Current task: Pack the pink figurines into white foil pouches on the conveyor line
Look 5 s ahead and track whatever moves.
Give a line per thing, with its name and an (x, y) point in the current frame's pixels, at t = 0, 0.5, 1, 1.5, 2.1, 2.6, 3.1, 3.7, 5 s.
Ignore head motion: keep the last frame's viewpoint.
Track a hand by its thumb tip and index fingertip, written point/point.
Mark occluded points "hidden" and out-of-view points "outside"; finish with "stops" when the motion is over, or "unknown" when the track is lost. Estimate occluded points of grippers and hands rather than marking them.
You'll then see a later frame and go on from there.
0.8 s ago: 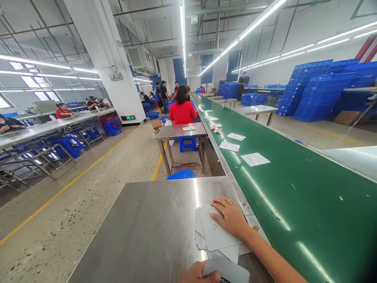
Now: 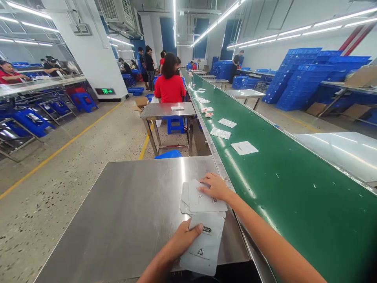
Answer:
small bunch of white foil pouches: (203, 243) (207, 238) (217, 232) (214, 188) (218, 190) (203, 180) (200, 177) (208, 189) hidden
white foil pouch: (244, 148) (244, 148) (244, 148) (285, 146) (272, 186) (232, 180) (227, 183) hidden hidden
white foil pouch: (220, 133) (220, 133) (220, 133) (220, 133) (220, 133) (220, 133) (242, 162) (228, 183) hidden
white foil pouch: (227, 123) (227, 123) (227, 123) (227, 123) (227, 123) (227, 123) (227, 123) (227, 123) (263, 163)
left hand: (204, 223)/(207, 225) (208, 219)/(211, 226) (209, 224)/(211, 223) (210, 181)/(211, 182) (216, 183)/(218, 182) (207, 176)/(207, 173) (203, 176)/(201, 177) (209, 177)/(214, 176) (219, 198)/(225, 183)
right hand: (199, 188)/(199, 182) (199, 190)/(197, 182) (230, 162)/(232, 158) (253, 157)/(252, 162) (241, 176)/(231, 182) (222, 169)/(214, 164) (239, 158)/(243, 156) (230, 172)/(229, 169) (263, 160)/(265, 158)

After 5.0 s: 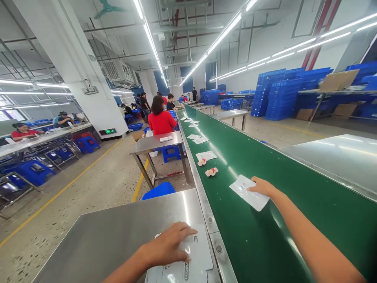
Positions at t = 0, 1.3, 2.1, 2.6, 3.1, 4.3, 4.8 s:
white foil pouch: (250, 193) (191, 225) (221, 266) (293, 278) outside hidden hidden
white foil pouch: (206, 156) (206, 156) (206, 156) (206, 156) (206, 156) (206, 207) (233, 246)
pink figurine: (211, 171) (218, 191) (232, 211) hidden hidden hidden hidden
pink figurine: (202, 162) (202, 162) (202, 162) (202, 162) (202, 162) (236, 234) (252, 236)
left hand: (189, 262)/(197, 234) (202, 204)/(200, 203) (239, 233)/(233, 216) (256, 238)/(260, 216) (218, 188)/(212, 175) (212, 210)/(212, 207) (246, 268)/(237, 249)
right hand: (248, 188)/(251, 185) (221, 181)/(222, 184) (234, 206)/(234, 202) (294, 248)/(296, 256) (329, 251)/(334, 246) (240, 214)/(244, 226) (285, 236)/(275, 238)

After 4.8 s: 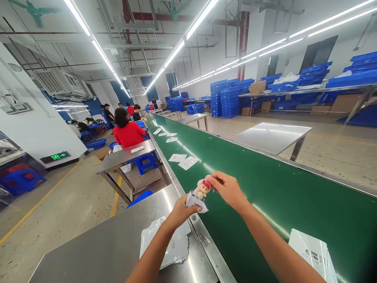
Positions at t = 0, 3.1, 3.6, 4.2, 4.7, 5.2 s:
small bunch of white foil pouches: (184, 160) (192, 173) (177, 203) (156, 216) (145, 241) hidden
left hand: (201, 208)/(198, 203) (192, 171)/(191, 171) (179, 193)/(182, 191) (154, 213)/(157, 210) outside/(155, 244) (166, 260)/(168, 241)
right hand: (210, 177)/(210, 183) (221, 212)/(218, 207) (188, 199)/(188, 199) (175, 206)/(178, 204) (170, 222)/(168, 218) (164, 217)/(167, 216)

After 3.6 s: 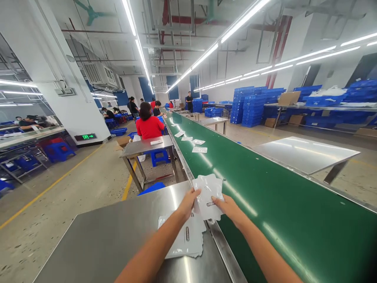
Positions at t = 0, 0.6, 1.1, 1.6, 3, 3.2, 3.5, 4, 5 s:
small bunch of white foil pouches: (209, 197) (185, 204) (173, 225) hidden hidden hidden hidden hidden hidden
white foil pouch: (200, 149) (200, 149) (200, 149) (200, 149) (200, 149) (200, 149) (214, 166) (202, 165) (195, 170)
white foil pouch: (198, 141) (198, 141) (198, 141) (198, 141) (198, 141) (198, 141) (198, 141) (198, 141) (202, 156)
left hand: (202, 189)/(203, 188) (177, 203)/(177, 201) (175, 274)/(175, 231) (182, 250)/(186, 232) unknown
right hand: (211, 197)/(209, 198) (196, 201)/(197, 200) (187, 215)/(185, 212) (182, 209)/(184, 209) (211, 192)/(209, 190) unknown

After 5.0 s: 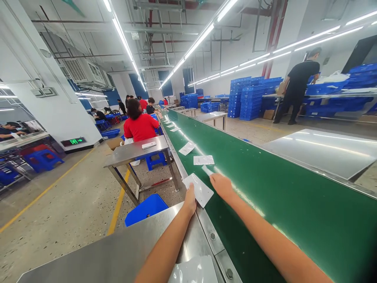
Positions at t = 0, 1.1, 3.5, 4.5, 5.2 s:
white foil pouch: (208, 171) (199, 188) hidden hidden hidden
white foil pouch: (203, 160) (212, 168) hidden hidden hidden
white foil pouch: (187, 148) (187, 148) hidden (221, 241) (206, 224)
left hand: (191, 182)/(197, 182) (192, 183)/(193, 182) outside/(202, 281) (210, 236)/(208, 201) (206, 212)/(208, 211)

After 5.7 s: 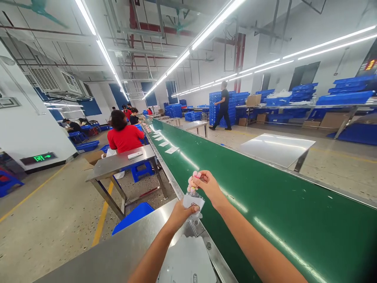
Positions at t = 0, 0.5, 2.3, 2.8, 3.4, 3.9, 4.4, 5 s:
white foil pouch: (193, 207) (205, 207) outside hidden hidden hidden hidden hidden
left hand: (198, 206)/(195, 205) (209, 214)/(208, 213) (211, 209)/(218, 194) (149, 206)/(151, 205) (149, 208)/(152, 205) (152, 209)/(155, 208) (153, 210)/(156, 211) (153, 210)/(156, 211)
right hand: (194, 179)/(198, 176) (203, 213)/(207, 220) (199, 223)/(198, 217) (197, 221)/(193, 221) (192, 225)/(190, 226) stops

